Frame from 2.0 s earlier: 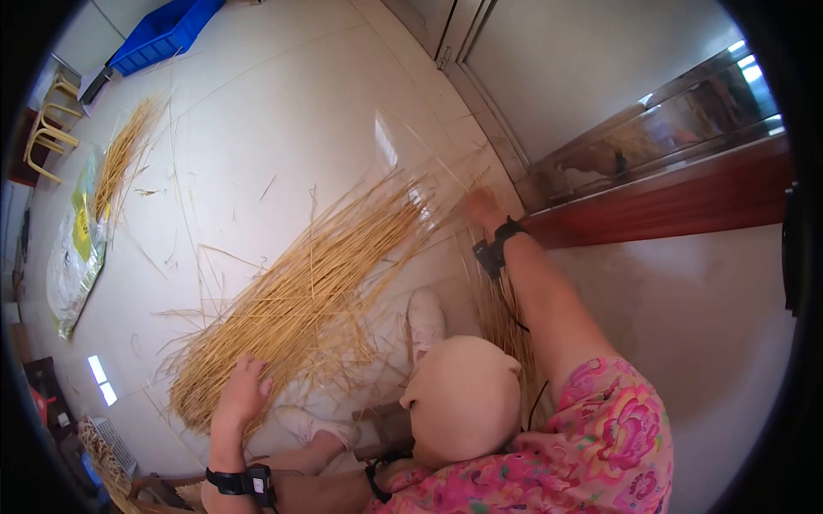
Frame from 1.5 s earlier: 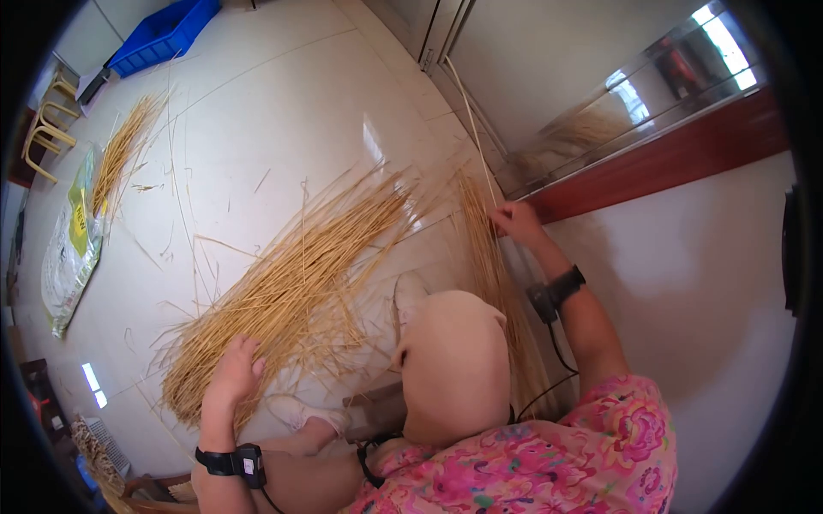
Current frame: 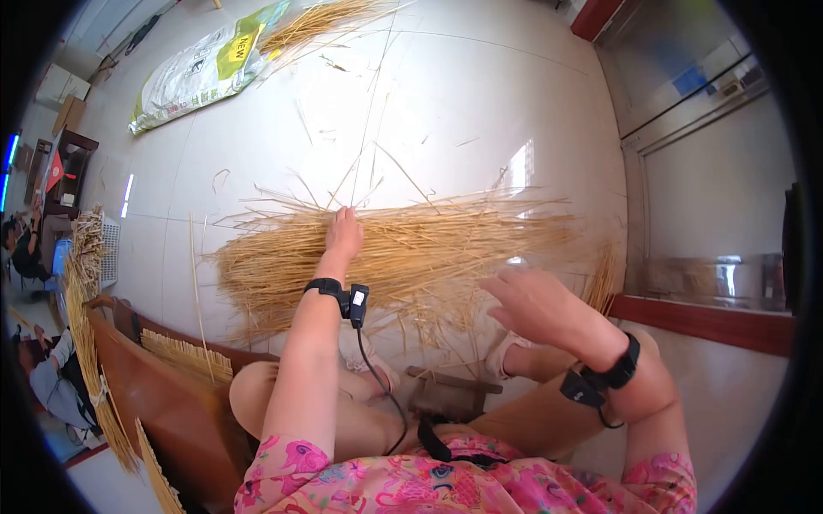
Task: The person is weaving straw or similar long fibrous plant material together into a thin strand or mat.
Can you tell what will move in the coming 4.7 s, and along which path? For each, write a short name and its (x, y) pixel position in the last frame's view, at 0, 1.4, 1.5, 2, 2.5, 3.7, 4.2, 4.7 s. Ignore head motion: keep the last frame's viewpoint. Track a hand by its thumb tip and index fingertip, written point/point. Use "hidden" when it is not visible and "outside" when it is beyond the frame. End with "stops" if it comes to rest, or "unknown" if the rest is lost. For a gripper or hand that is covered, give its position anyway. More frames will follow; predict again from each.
long golden straw stalk: hidden (362, 206) (382, 202) (525, 204) (565, 222) (550, 196) (566, 201) (572, 221)
left hand: (360, 227)/(352, 209) (327, 216)/(331, 210) (316, 222)/(320, 215) (345, 243)/(349, 234) (465, 251)/(469, 236) (445, 226)/(446, 215) (449, 244)/(453, 248) (451, 237)/(453, 237)
right hand: (496, 309)/(496, 291) (499, 301)/(505, 283) (493, 304)/(493, 282) (548, 210)/(539, 200) (499, 237)/(488, 238) (472, 247)/(466, 249) (481, 239)/(476, 241) (465, 251)/(465, 254)

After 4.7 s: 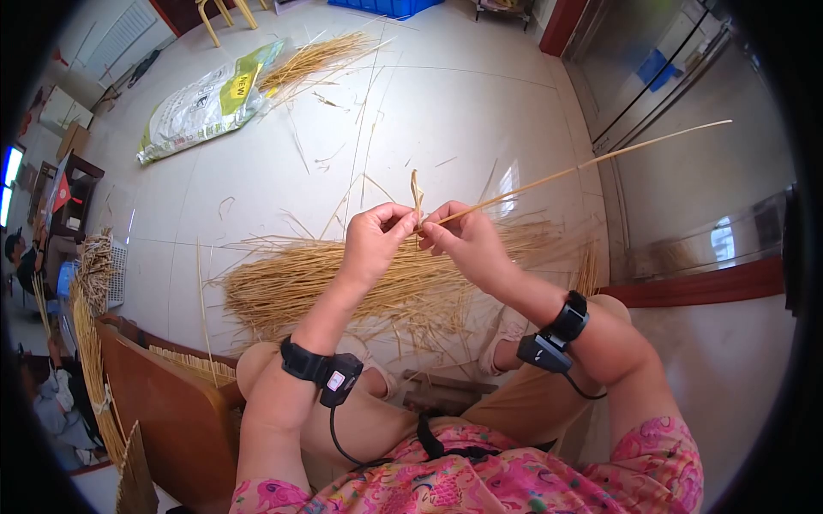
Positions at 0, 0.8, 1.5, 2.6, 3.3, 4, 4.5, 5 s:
long golden straw stalk: (512, 193) (511, 187) (487, 173) (516, 144) (501, 152) (502, 178) (509, 158) (503, 154)
left hand: (415, 216)/(418, 218) (351, 197)/(354, 205) (422, 234)/(431, 238) (377, 229)/(372, 228) (424, 245)/(427, 247) (405, 216)/(410, 220) (349, 203)/(351, 208) (434, 247)/(435, 241)
right hand: (427, 225)/(428, 228) (443, 210)/(444, 215) (451, 209)/(445, 210) (501, 155)/(494, 156) (488, 158)/(483, 165) (433, 219)/(426, 221) (471, 181)/(464, 184) (488, 164)/(482, 168)

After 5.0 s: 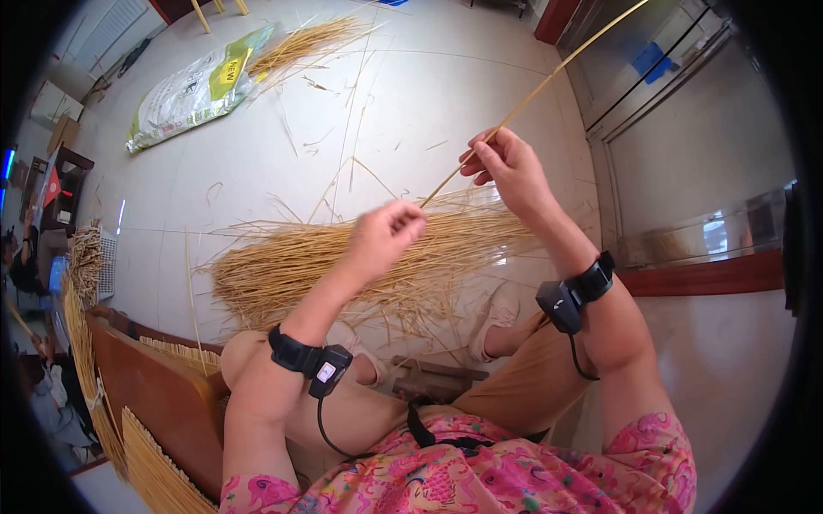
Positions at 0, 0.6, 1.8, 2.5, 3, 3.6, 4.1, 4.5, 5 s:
long golden straw stalk: (494, 132) (474, 144) (470, 147) (472, 145) (464, 151) (465, 151) (469, 146) (454, 164) (463, 155)
left hand: (422, 228)/(423, 221) (408, 220)/(410, 214) (399, 223)/(400, 222) (405, 215)/(412, 218) (412, 227)/(417, 233) (402, 220)/(406, 225) (401, 218)/(406, 228) (412, 220)/(417, 225) (389, 227)/(389, 232)
right hand: (479, 141)/(473, 146) (444, 170)/(443, 174) (439, 175)/(436, 178) (452, 164)/(448, 164) (448, 171)/(441, 173) (442, 177)/(438, 179) (452, 168)/(445, 169) (435, 191)/(435, 192) (444, 177)/(442, 180)

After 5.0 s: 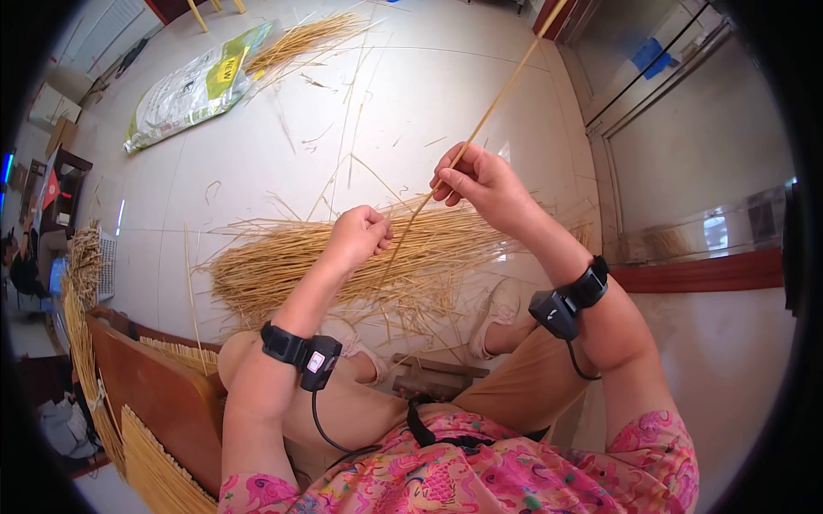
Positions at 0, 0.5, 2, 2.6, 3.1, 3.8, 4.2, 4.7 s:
long golden straw stalk: (463, 149) (530, 114) hidden hidden hidden hidden hidden hidden
left hand: (388, 223)/(388, 228) (387, 260)/(391, 238) (326, 256)/(322, 241) (313, 261)/(315, 259) (324, 245)/(318, 225) (335, 232)/(331, 230) (337, 261)/(338, 256) (309, 248)/(314, 244)
right hand: (444, 171)/(441, 174) (519, 132)/(515, 128) (471, 207)/(470, 201) (431, 234)/(436, 221) (454, 231)/(459, 219) (444, 221)/(445, 205) (440, 226)/(443, 210) (459, 217)/(462, 205)

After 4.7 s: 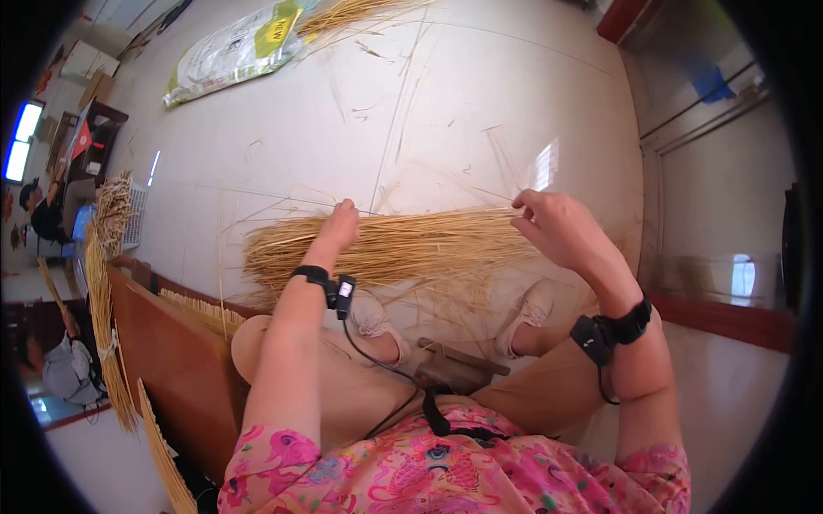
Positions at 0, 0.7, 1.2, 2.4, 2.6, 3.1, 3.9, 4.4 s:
thin bent straw stalk: (354, 209) (201, 176) (203, 175) hidden hidden hidden hidden hidden
long golden straw stalk: hidden hidden hidden hidden (403, 245) (362, 229) (227, 134) (575, 125)
left hand: (350, 221)/(356, 217) (269, 196)/(270, 197) (260, 186)/(260, 182) (396, 247)/(394, 241) (396, 251)/(393, 249) (348, 229)/(343, 226) (122, 162)/(126, 156) (511, 162)/(515, 156)
right hand: (520, 220)/(524, 207) (522, 223)/(528, 210) (523, 225)/(529, 211) (517, 224)/(524, 211) (517, 225)/(525, 212) (516, 224)/(522, 211) (514, 237)/(513, 224) (536, 151)/(527, 141)

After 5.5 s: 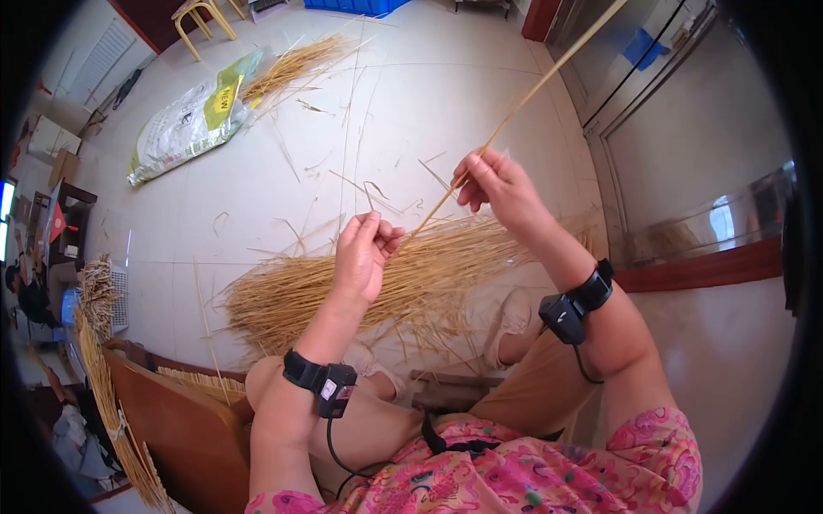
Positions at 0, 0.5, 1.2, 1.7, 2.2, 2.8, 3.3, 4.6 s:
long golden straw stalk: (480, 154) (490, 161) (468, 163) (467, 164) (467, 160) (480, 162) (505, 160) (463, 176)
left hand: (375, 214)/(377, 221) (433, 282)/(437, 284) (431, 264)/(434, 260) (431, 267)/(432, 264) (429, 267)/(430, 267) (387, 241)/(392, 240) (419, 253)/(428, 255) (419, 258)/(424, 261)
right hand: (473, 156)/(462, 176) (495, 145)/(483, 165) (464, 165)/(459, 186) (462, 166)/(457, 187) unknown

